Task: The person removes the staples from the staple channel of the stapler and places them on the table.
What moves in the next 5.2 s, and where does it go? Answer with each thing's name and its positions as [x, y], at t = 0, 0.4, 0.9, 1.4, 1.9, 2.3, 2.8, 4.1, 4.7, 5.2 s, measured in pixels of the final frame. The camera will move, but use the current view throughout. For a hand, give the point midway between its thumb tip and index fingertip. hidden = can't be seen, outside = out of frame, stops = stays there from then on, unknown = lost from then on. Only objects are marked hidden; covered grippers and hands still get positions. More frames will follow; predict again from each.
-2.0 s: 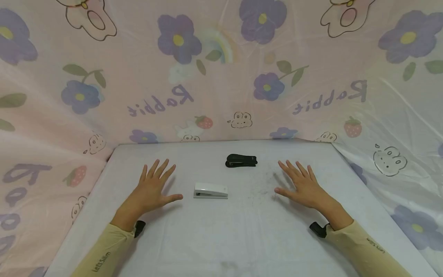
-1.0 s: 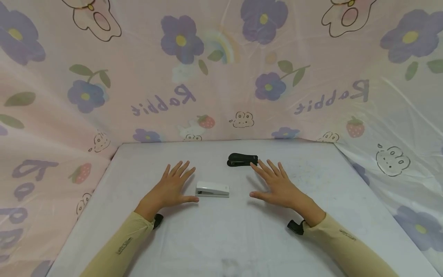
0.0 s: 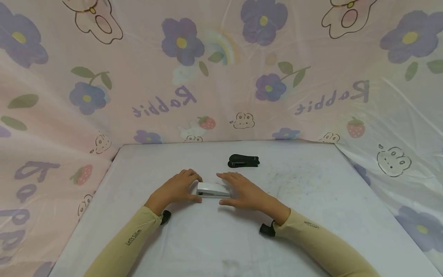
right hand: [220, 190] [212, 191] [205, 192] [205, 191] [213, 184] [226, 182] [238, 184] [215, 195] [213, 196] [212, 193]

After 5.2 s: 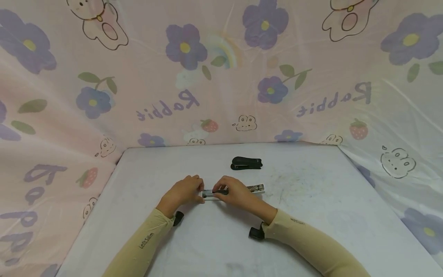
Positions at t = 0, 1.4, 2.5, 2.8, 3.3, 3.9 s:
white stapler: [219, 195] [223, 194] [233, 194] stops
silver staple strip: [209, 192] [220, 206] [225, 212] stops
left hand: [203, 199] [203, 199] [228, 167] [233, 167] stops
right hand: [215, 195] [225, 206] [247, 168] [246, 160] [242, 163] [242, 164]

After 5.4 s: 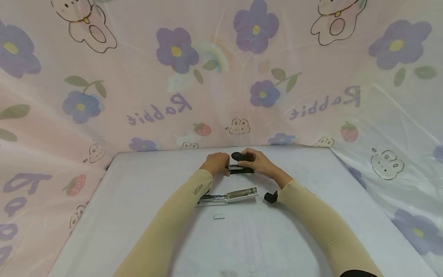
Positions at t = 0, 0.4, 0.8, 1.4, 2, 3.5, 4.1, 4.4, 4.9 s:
black stapler: [241, 165] [244, 167] [247, 167] [251, 167] stops
right hand: [241, 161] [250, 158] [259, 157] [267, 158] [271, 161] [241, 170] [241, 169] [239, 168] [238, 166]

